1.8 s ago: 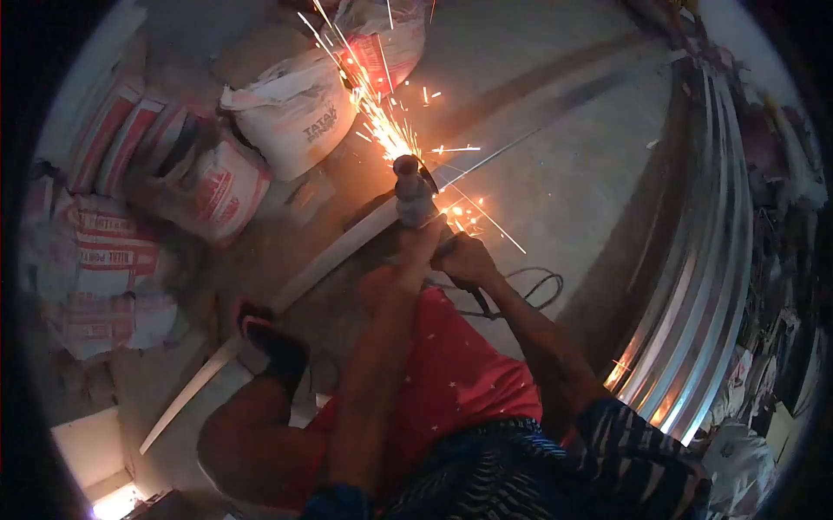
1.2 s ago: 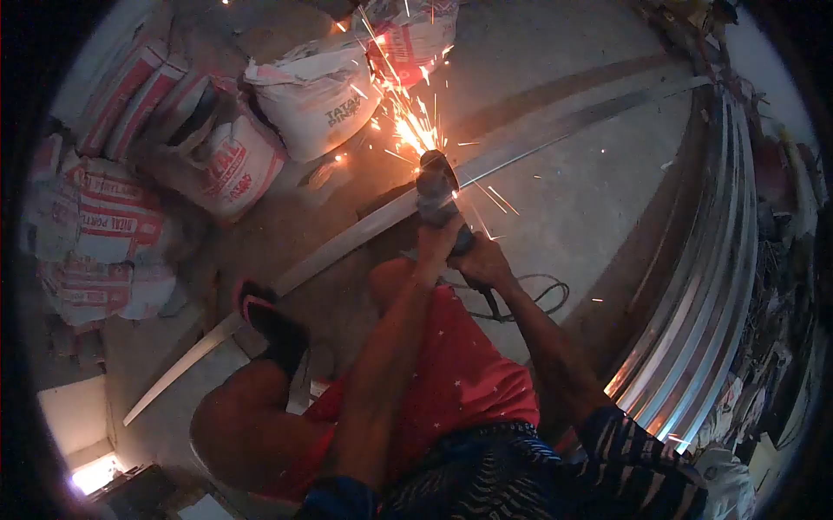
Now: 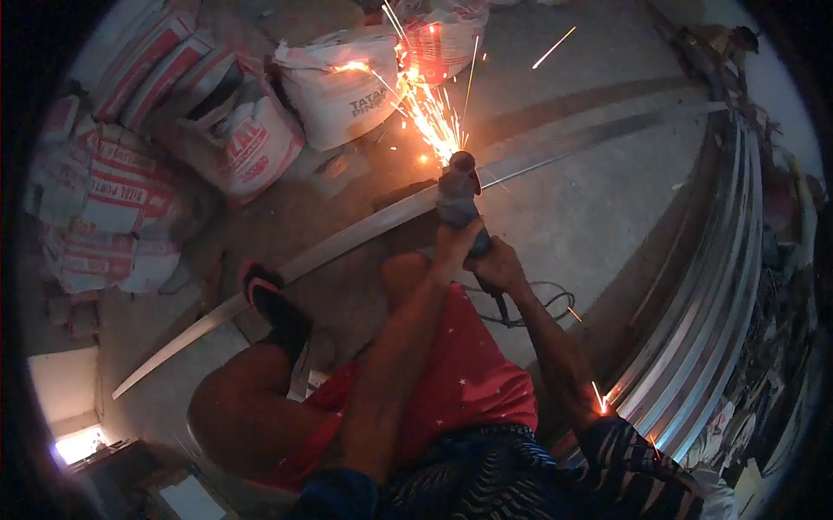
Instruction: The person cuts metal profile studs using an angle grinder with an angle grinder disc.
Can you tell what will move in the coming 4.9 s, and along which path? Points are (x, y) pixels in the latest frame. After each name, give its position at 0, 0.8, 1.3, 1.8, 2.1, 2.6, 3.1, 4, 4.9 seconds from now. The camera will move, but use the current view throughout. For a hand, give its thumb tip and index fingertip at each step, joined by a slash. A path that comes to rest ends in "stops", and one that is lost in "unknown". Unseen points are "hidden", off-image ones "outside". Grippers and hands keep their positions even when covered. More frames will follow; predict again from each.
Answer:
angle grinder: (458, 199) (458, 202) (458, 201) (461, 204) (460, 204) (455, 190) (434, 178) (438, 185) (445, 186)
left hand: (481, 219)/(471, 216) (480, 220)/(469, 218) (480, 220)/(470, 218) (481, 223)/(473, 220) (482, 223)/(473, 220) (479, 206)/(465, 203) (459, 195)/(448, 196) (468, 203)/(451, 204) (471, 200)/(455, 199)

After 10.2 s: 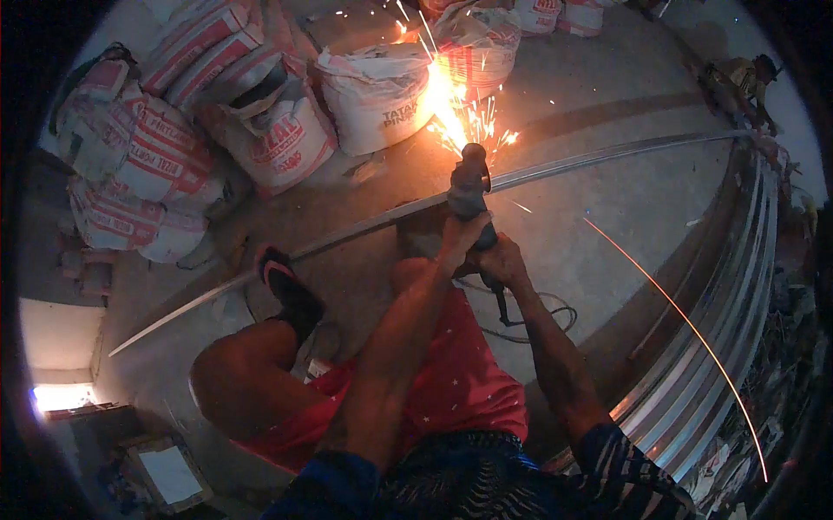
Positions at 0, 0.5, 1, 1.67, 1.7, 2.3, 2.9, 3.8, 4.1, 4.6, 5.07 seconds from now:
angle grinder: (469, 192) (469, 194) (468, 193) (471, 194) (470, 194) (470, 196) (482, 181) (504, 199) (496, 205) (453, 193) (425, 165)
left hand: (488, 215)/(484, 214) (487, 216)/(483, 213) (485, 216)/(482, 213) (488, 215)/(481, 213) (488, 215)/(482, 214) (489, 216)/(480, 214) (442, 177)/(483, 182) (454, 190)/(514, 199) (441, 193)/(499, 194) (407, 195)/(441, 185) (428, 184)/(380, 159)
right hand: (467, 257)/(483, 246) (467, 258)/(484, 247) (469, 257)/(484, 247) (466, 255)/(485, 248) (466, 256)/(485, 248) (468, 257)/(488, 251) (476, 238)/(492, 225) (493, 274)/(509, 246) (489, 285)/(506, 251) (440, 267)/(463, 235) (418, 240)/(447, 213)

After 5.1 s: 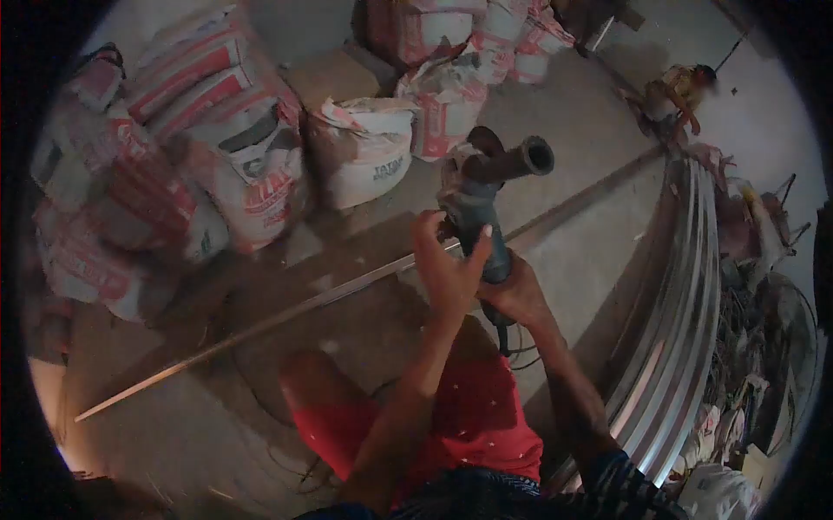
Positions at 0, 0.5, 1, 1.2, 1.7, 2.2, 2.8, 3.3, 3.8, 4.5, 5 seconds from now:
angle grinder: (478, 218) (486, 207) (502, 211) (517, 218) (509, 227) (510, 232) (517, 236) (556, 274) (572, 312) (569, 319) (568, 318)
metal profile stud: (293, 311) (293, 311) (293, 311) (293, 311) (293, 311) (293, 311) (293, 311) (293, 311) (321, 293) (333, 290) (322, 293)
left hand: (488, 234)/(443, 213) (439, 196)/(493, 210) (466, 201)/(504, 214) (483, 201)/(523, 220) (481, 207)/(516, 214) (486, 215)/(516, 214) (540, 256)/(523, 246) (536, 322)/(514, 301) (373, 256)/(359, 243) (373, 266)/(361, 254) (362, 273)/(350, 261)
right hand: (474, 284)/(486, 259) (478, 264)/(497, 241) (490, 267)/(500, 245) (500, 269)/(512, 253) (501, 282)/(515, 266) (504, 284)/(517, 266) (512, 288)/(534, 275) (549, 312)/(558, 310) (550, 340)/(558, 346) (549, 345)/(566, 349) (549, 346)/(569, 347)

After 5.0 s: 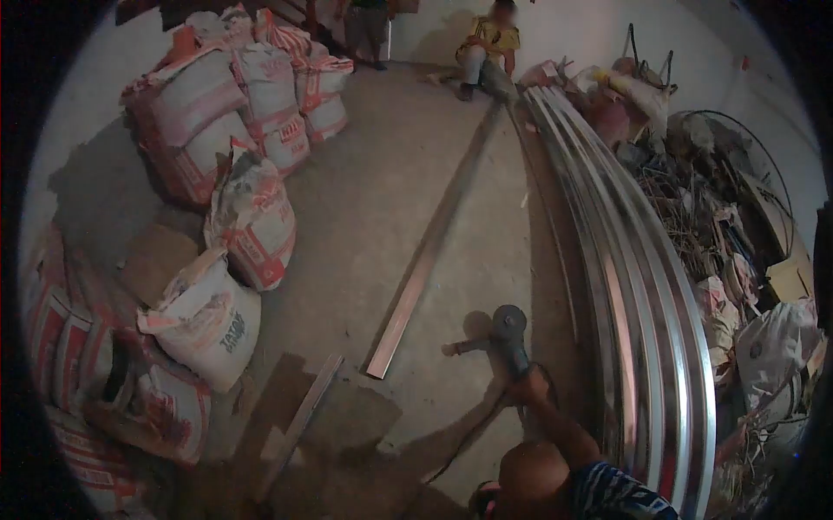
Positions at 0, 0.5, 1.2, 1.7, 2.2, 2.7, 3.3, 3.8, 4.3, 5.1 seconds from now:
metal profile stud: (277, 465) (272, 472) (265, 478) (261, 484) (267, 490) (297, 462) (300, 458) (294, 473) (288, 493) (294, 476)
left hand: (280, 451)/(264, 445) (275, 480)/(259, 474) (266, 504)/(250, 498) (268, 506)/(251, 499) (278, 509)/(262, 488) (316, 470)/(303, 464) (314, 479)/(299, 462) (337, 483)/(306, 455) (350, 474)/(306, 455) (313, 466)/(297, 454)

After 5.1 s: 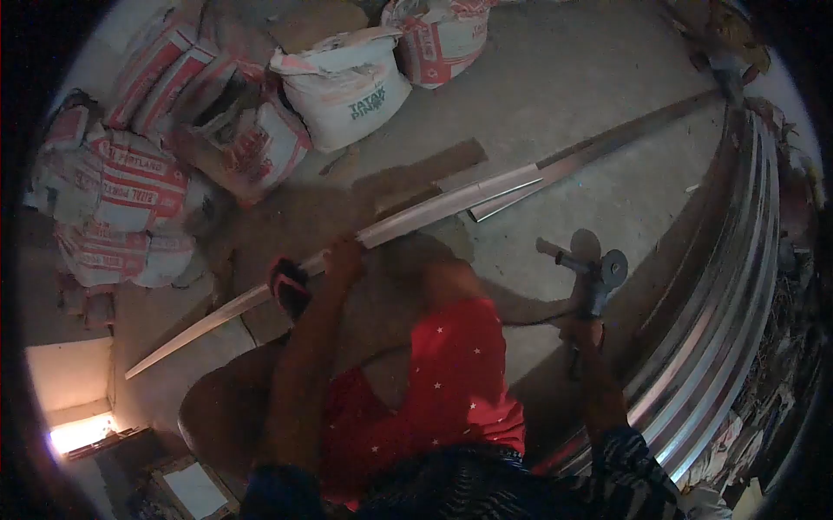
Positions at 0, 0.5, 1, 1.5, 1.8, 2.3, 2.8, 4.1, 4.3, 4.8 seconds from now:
angle grinder: (595, 286) (604, 283) (613, 261) (628, 304) (616, 310) (596, 310) (596, 316) (587, 304) (577, 277) (557, 235)
metal profile stud: (336, 255) (336, 254) (336, 254) (348, 251) (359, 257) (361, 263) (368, 265) (346, 245) (343, 251) (355, 255)
left hand: (359, 257)/(352, 238) (403, 221)/(388, 203) (417, 230)/(406, 218) (351, 254)/(347, 244) (358, 266)/(354, 254) (361, 269)/(363, 255) (362, 273)/(364, 257) (353, 254)/(338, 229) (364, 269)/(347, 237) (467, 236)/(451, 197)
right hand: (574, 317)/(589, 320) (579, 317)/(589, 320) (591, 305)/(589, 308) (600, 348)/(606, 347) (589, 353)/(594, 355) (573, 357)/(578, 355) (573, 360)/(577, 358) (568, 361)/(573, 357) (564, 331)/(566, 329) (549, 300)/(548, 295)

